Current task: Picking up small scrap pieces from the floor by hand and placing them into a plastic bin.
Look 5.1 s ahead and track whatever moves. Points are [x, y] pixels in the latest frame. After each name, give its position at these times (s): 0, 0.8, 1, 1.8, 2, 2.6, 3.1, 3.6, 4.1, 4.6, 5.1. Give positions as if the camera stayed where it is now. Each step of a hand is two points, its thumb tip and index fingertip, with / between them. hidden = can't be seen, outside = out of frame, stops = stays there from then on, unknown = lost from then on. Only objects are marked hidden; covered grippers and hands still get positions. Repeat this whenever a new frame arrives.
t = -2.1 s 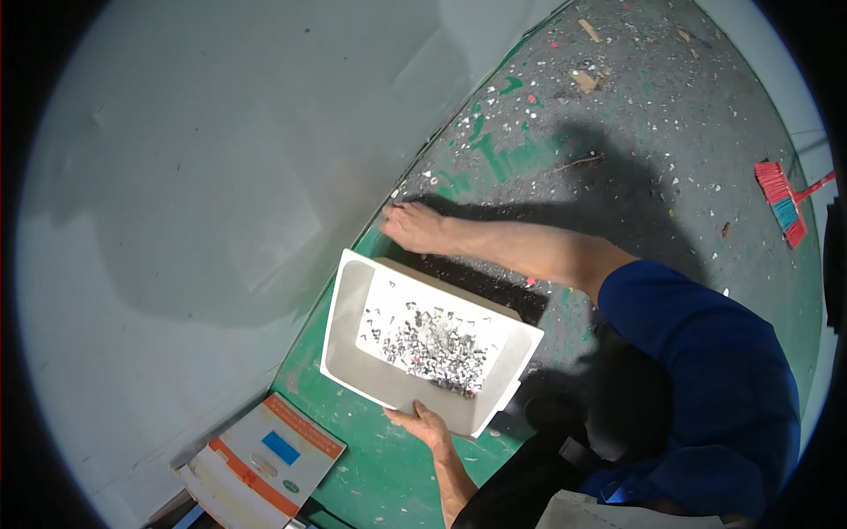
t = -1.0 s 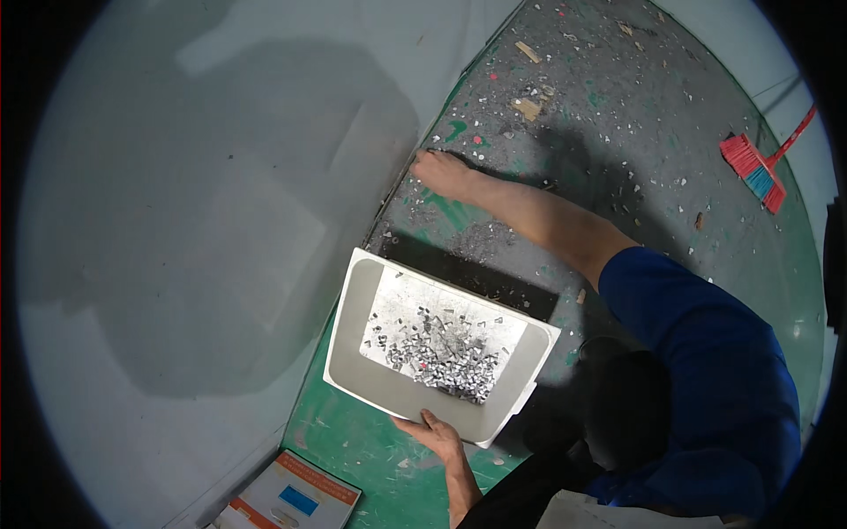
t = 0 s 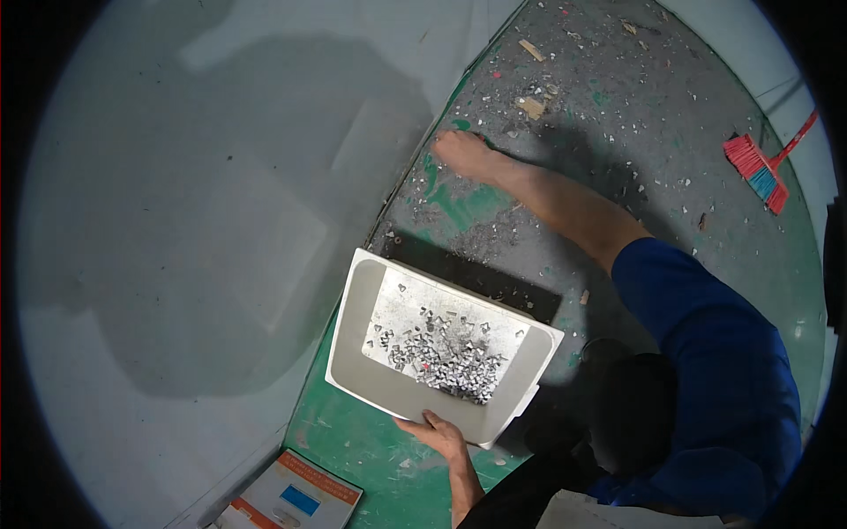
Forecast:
right hand: [449, 153]/[446, 151] [448, 136]/[447, 135] [448, 139]/[445, 136] [442, 157]/[443, 156] [412, 221]/[407, 216] [468, 172]/[467, 172] [482, 127]/[482, 125] [429, 237]/[418, 226] [480, 115]/[477, 113] [487, 102]/[480, 97] [495, 100]/[495, 97]

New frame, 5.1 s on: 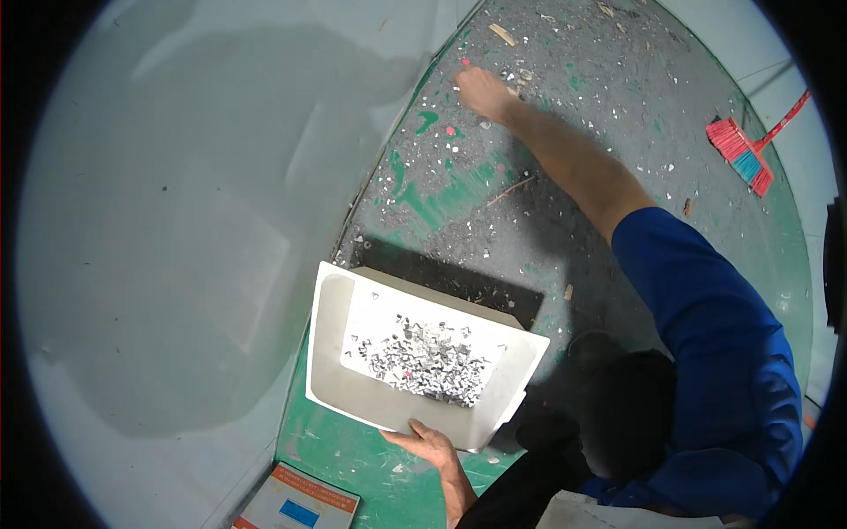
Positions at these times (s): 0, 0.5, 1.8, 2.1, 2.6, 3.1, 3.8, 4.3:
white plastic bin: [422, 356] [421, 355] [403, 492] [411, 475] [407, 438] [426, 446] [453, 457] [452, 460]
left hand: [412, 423]/[381, 423] [411, 421]/[379, 422] [438, 522]/outside [442, 507]/[427, 518] [424, 487]/[404, 494] [425, 505]/[397, 502] outside/[393, 525] outside/[395, 527]
right hand: [464, 90]/[463, 86] [490, 260]/[485, 255] [497, 350]/[483, 351] [502, 373]/[496, 368] [526, 348]/[519, 344] [604, 403]/[602, 396] [631, 268]/[627, 263] [645, 347]/[635, 338]

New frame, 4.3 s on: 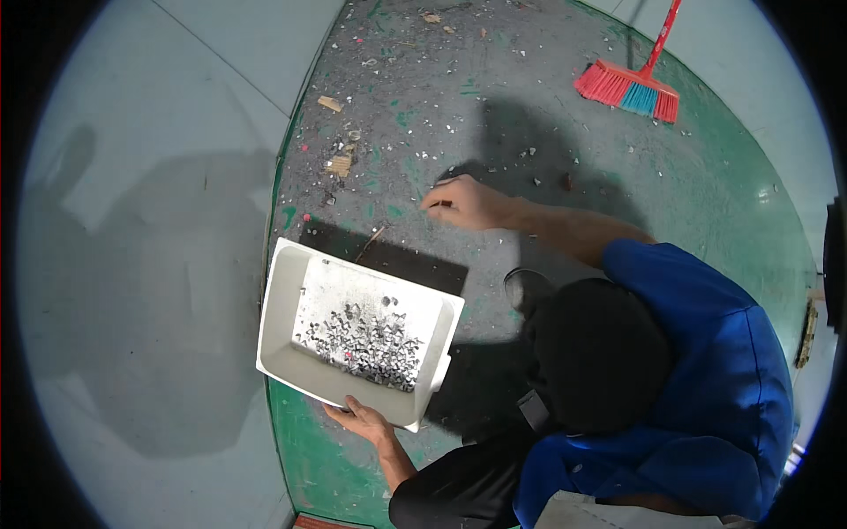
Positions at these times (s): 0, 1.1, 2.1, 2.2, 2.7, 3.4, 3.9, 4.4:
right hand: [442, 215]/[435, 211] [429, 253]/[422, 251] [431, 235]/[427, 234] [413, 261]/[402, 257] [465, 179]/[461, 177] [431, 155]/[427, 155] [353, 193]/[343, 193] [346, 180]/[346, 177]

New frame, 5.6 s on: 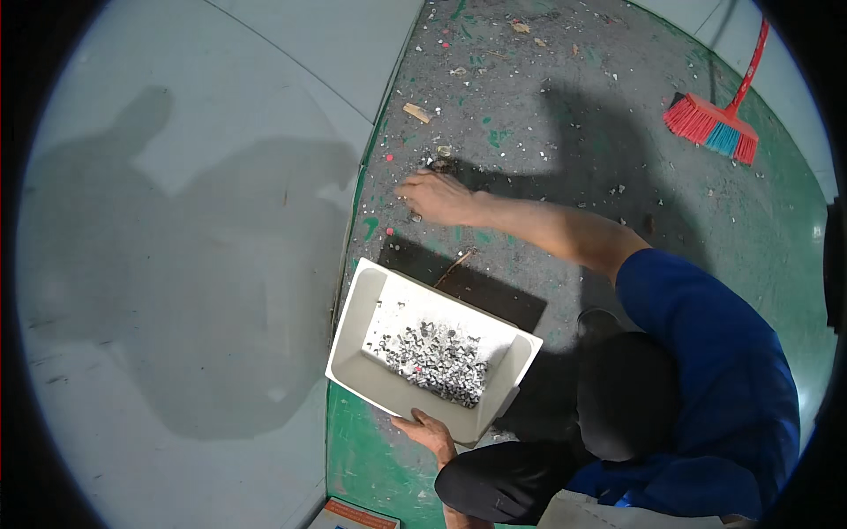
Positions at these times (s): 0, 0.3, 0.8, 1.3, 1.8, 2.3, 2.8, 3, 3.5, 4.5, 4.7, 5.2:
white plastic bin: [430, 352] [432, 353] [433, 355] [435, 354] [434, 353] [433, 351] [433, 352] [432, 351] [431, 352] [412, 345] [420, 336] [449, 334]
left hand: [416, 409]/[394, 409] [414, 414]/[393, 413] [414, 414]/[394, 412] [415, 414]/[395, 411] [418, 413]/[394, 411] [417, 413]/[396, 410] [416, 412]/[394, 410] [417, 413]/[397, 409] [415, 413]/[396, 410] [394, 407]/[374, 404] [386, 404]/[362, 398] [408, 405]/[383, 398]
right hand: [418, 202]/[407, 195] [438, 198]/[423, 188] [431, 160]/[425, 157] [429, 158]/[425, 156] [438, 183]/[431, 177] [430, 183]/[428, 178] [430, 183]/[426, 179] [428, 181]/[425, 177] [427, 180]/[425, 179] [590, 215]/[582, 206] [618, 206]/[611, 195] [643, 204]/[634, 196]

